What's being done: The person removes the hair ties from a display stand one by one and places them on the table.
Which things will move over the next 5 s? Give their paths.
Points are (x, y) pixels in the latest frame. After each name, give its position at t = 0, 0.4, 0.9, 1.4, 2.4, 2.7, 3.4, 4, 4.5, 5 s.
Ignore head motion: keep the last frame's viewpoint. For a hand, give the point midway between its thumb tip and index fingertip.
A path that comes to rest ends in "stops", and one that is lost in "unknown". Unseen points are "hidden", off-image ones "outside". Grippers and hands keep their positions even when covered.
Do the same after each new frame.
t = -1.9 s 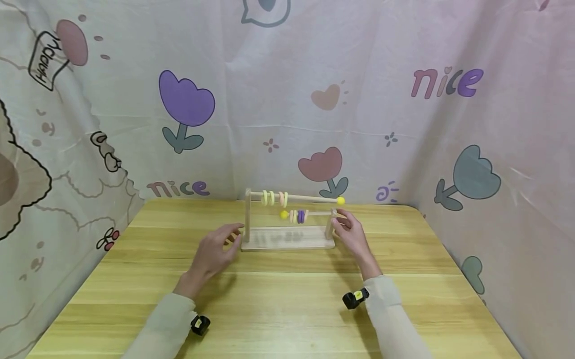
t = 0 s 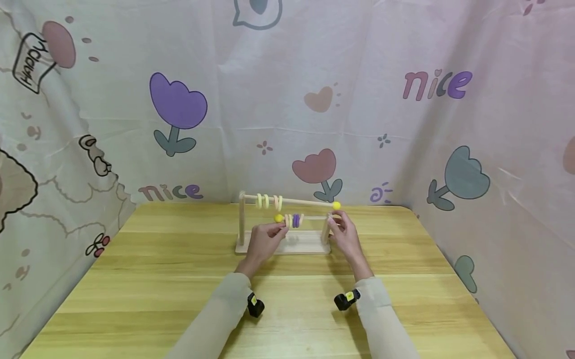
peach hair tie: (287, 220) (284, 220) (278, 218) (272, 220) (266, 231) (260, 236) (242, 244) (226, 251) (217, 256) (207, 260)
left hand: (282, 229) (279, 228) (272, 227) (267, 229) (259, 238) (254, 244) (235, 252) (218, 259) (208, 265) (199, 269)

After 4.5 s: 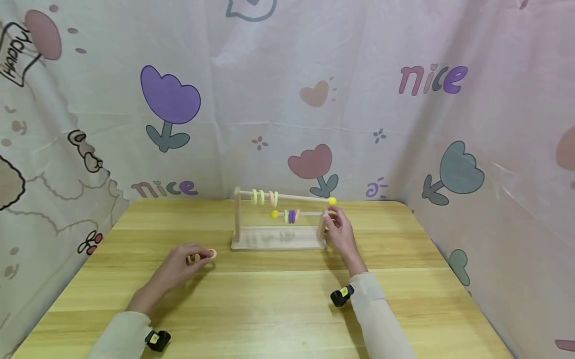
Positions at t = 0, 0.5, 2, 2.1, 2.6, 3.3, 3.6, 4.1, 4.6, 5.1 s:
peach hair tie: (212, 253) (203, 258) (188, 268) (189, 269) (188, 269) (186, 270) stops
left hand: (203, 262) (194, 267) (180, 278) (180, 278) (181, 278) (208, 260) (218, 258) (234, 254) (247, 254) (256, 253)

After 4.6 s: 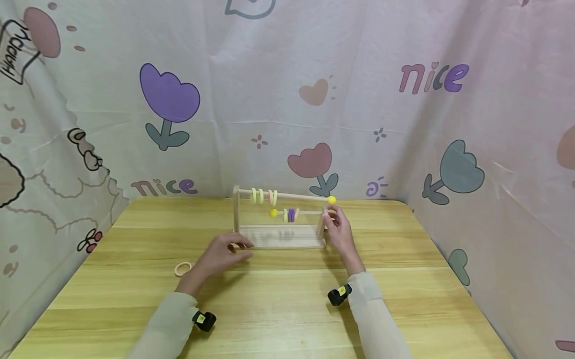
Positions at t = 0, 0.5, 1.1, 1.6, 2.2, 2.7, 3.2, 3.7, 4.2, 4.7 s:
pale yellow hair tie: (286, 215) (286, 215) (286, 215) (286, 215) (286, 215) (286, 215) (285, 216) (282, 215) (277, 215) (270, 214)
left hand: (245, 253) (255, 252) (260, 242) (269, 230) (276, 227) (280, 224) (282, 222) (278, 221) (271, 223) (265, 221)

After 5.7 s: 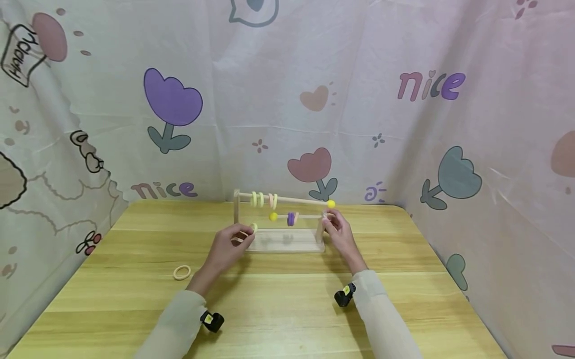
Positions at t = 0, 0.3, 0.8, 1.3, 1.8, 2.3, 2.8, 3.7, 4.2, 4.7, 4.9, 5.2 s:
pale yellow hair tie: (254, 228) (251, 232) (245, 236) (227, 248) (216, 261) (210, 266) (206, 269) (205, 270) stops
left hand: (247, 238) (243, 242) (236, 246) (219, 259) (207, 272) (202, 277) (198, 279) (196, 280) (199, 275) (214, 260) (224, 256) (235, 252)

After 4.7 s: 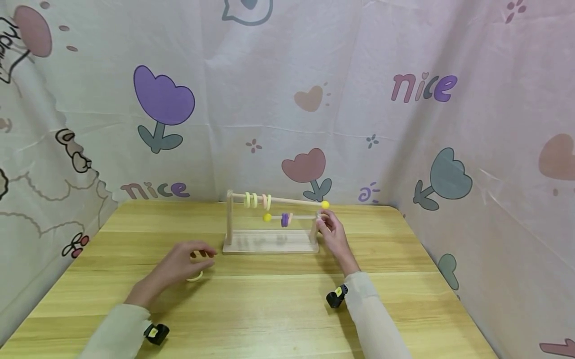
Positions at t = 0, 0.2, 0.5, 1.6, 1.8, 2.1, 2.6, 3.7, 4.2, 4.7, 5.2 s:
purple hair tie: (283, 219) (283, 219) (283, 219) (283, 219) (283, 219) (283, 219) (283, 219) (281, 220) (276, 219) (272, 218) (269, 218)
left hand: (207, 262) (217, 258) (228, 254) (253, 238) (257, 238) (262, 237) (272, 234) (274, 228) (271, 227) (266, 226) (263, 227)

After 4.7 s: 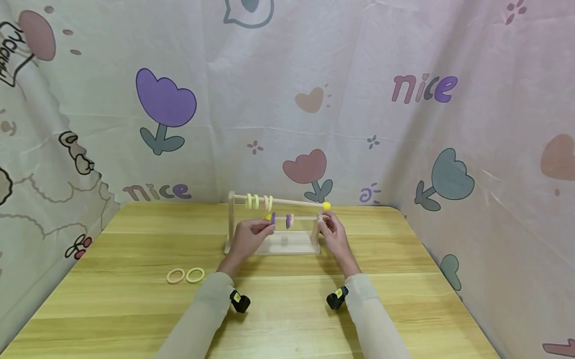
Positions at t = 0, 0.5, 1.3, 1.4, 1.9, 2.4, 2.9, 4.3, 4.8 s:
purple hair tie: (273, 219) (271, 219) (270, 220) (270, 220) (269, 219) (267, 218) (266, 217) (256, 225) (255, 227)
left hand: (267, 227) (264, 228) (263, 228) (263, 229) (262, 229) (260, 227) (257, 225) (250, 233) (247, 236)

